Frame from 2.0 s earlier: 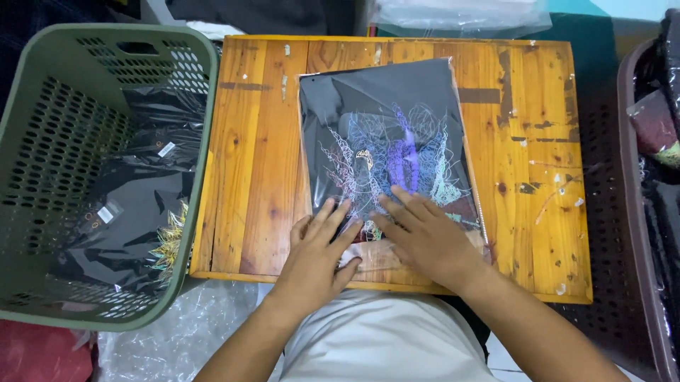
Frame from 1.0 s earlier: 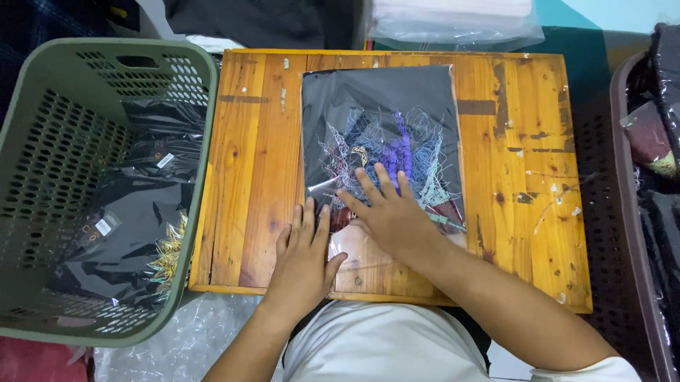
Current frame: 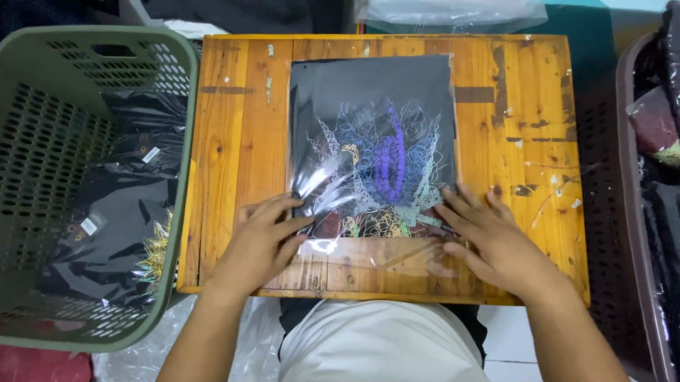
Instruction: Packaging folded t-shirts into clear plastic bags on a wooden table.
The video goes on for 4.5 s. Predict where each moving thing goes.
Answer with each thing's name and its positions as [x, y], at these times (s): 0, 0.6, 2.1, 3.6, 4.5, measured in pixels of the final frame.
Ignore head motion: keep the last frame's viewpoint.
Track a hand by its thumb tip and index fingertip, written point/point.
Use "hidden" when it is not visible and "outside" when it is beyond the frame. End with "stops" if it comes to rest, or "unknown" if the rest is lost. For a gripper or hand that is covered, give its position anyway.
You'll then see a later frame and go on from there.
left hand: [304, 238]/[312, 225] [300, 270]/[306, 269] [296, 238]/[303, 241] [293, 234]/[297, 237] [300, 258]/[304, 250]
right hand: [444, 246]/[434, 210] [460, 268]/[453, 266] [454, 243]/[449, 239] [470, 230]/[467, 230] [472, 233]/[468, 225]

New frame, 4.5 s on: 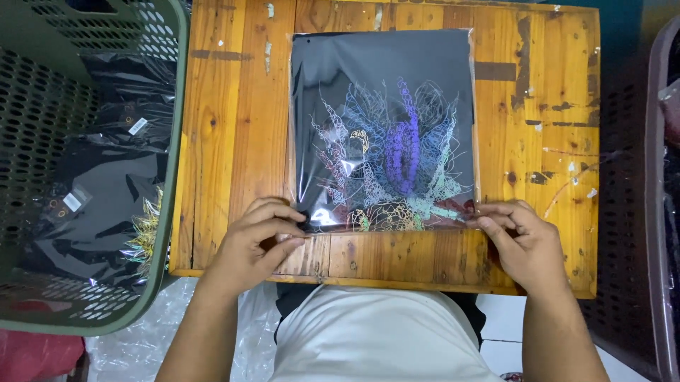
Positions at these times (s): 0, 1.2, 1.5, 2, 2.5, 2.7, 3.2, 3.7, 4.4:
left hand: [303, 244]/[307, 236] [294, 224]/[300, 218] [293, 217]/[299, 222] [294, 214]/[297, 221] [294, 215]/[295, 221] [295, 214]/[294, 219] [268, 208]/[268, 214] [343, 245]/[346, 216] [354, 265]/[345, 222]
right hand: [483, 222]/[478, 213] [486, 215]/[478, 220] [482, 209]/[478, 214] [480, 209]/[482, 214] [477, 209]/[482, 215] [476, 208]/[482, 216] [481, 208]/[488, 215] [480, 206]/[490, 212] [403, 259]/[407, 209]

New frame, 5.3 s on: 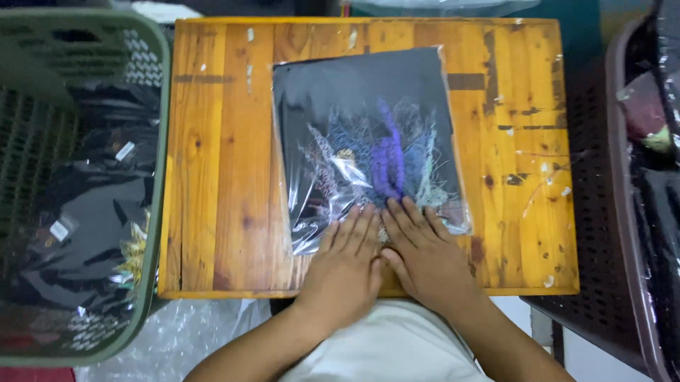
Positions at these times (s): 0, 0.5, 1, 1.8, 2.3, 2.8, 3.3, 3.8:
folded black printed t-shirt in clear plastic bag: [369, 149] [370, 150] [370, 152] [369, 152] [355, 151] [371, 177] [313, 207] [286, 212]
left hand: [382, 261]/[377, 218] [334, 260]/[317, 219] [313, 253]/[313, 224] [327, 266]/[324, 230] [318, 238]/[313, 234] [234, 195]/[212, 158] [214, 210]/[214, 211] [190, 248]/[194, 194]
right hand: [386, 251]/[384, 213] [424, 254]/[427, 215] [437, 256]/[438, 221] [386, 262]/[390, 212] [393, 231]/[368, 196] [457, 215]/[460, 212] [383, 181]/[405, 172] [361, 185]/[377, 138]

